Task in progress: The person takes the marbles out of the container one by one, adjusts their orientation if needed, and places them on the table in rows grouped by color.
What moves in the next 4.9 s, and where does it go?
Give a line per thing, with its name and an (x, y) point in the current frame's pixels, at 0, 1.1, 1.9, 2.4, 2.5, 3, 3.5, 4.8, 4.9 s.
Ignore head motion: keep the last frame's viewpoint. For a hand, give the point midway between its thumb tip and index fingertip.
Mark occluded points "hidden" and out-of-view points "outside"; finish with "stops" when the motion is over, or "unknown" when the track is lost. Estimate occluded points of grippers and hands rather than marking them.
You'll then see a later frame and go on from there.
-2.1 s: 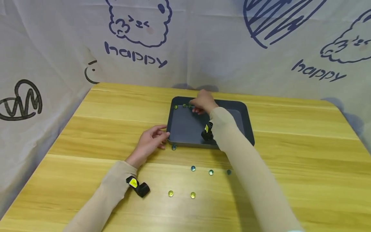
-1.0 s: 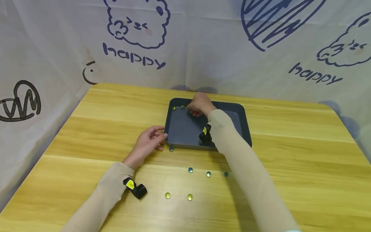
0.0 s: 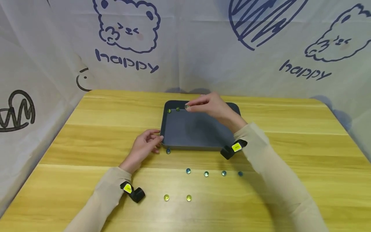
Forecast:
yellow glass marble: (187, 107) (209, 140) (213, 180) (210, 198) (210, 198) (209, 199) stops
right hand: (186, 108) (207, 141) (209, 177) (207, 195) (206, 196) (204, 197) stops

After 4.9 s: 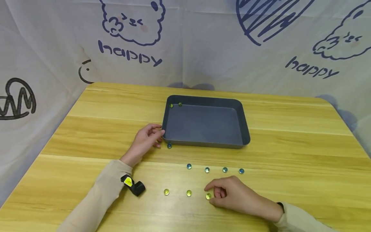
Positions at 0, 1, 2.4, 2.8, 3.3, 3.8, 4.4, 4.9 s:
yellow glass marble: (180, 104) (180, 104) (180, 105) (178, 106) (179, 107) (179, 97) (181, 101) (190, 115)
right hand: (204, 193) (208, 136) (180, 106) (178, 106) (178, 107) (179, 98) (179, 101) (189, 117)

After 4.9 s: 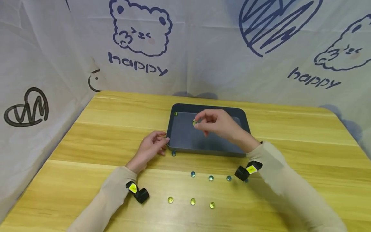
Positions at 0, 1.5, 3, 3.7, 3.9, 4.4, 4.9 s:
yellow glass marble: (195, 122) (233, 191) (232, 204) stops
right hand: (193, 124) (231, 188) (228, 201) (228, 201) (228, 200) (232, 199) (234, 146)

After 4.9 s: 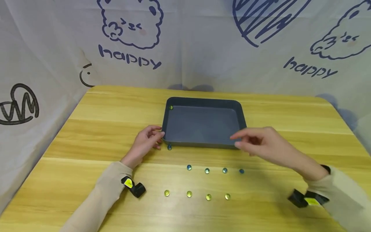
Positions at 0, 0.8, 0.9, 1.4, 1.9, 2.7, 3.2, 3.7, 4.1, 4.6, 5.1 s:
yellow glass marble: (171, 108) (171, 108) (171, 108) (171, 108) (171, 109) (174, 108) (180, 105) (187, 105) (194, 120) (212, 150) (235, 181)
right hand: (228, 140) (175, 97) (174, 97) (171, 105) (172, 109) (173, 108) (178, 105) (185, 107) (192, 122) (210, 149) (231, 178)

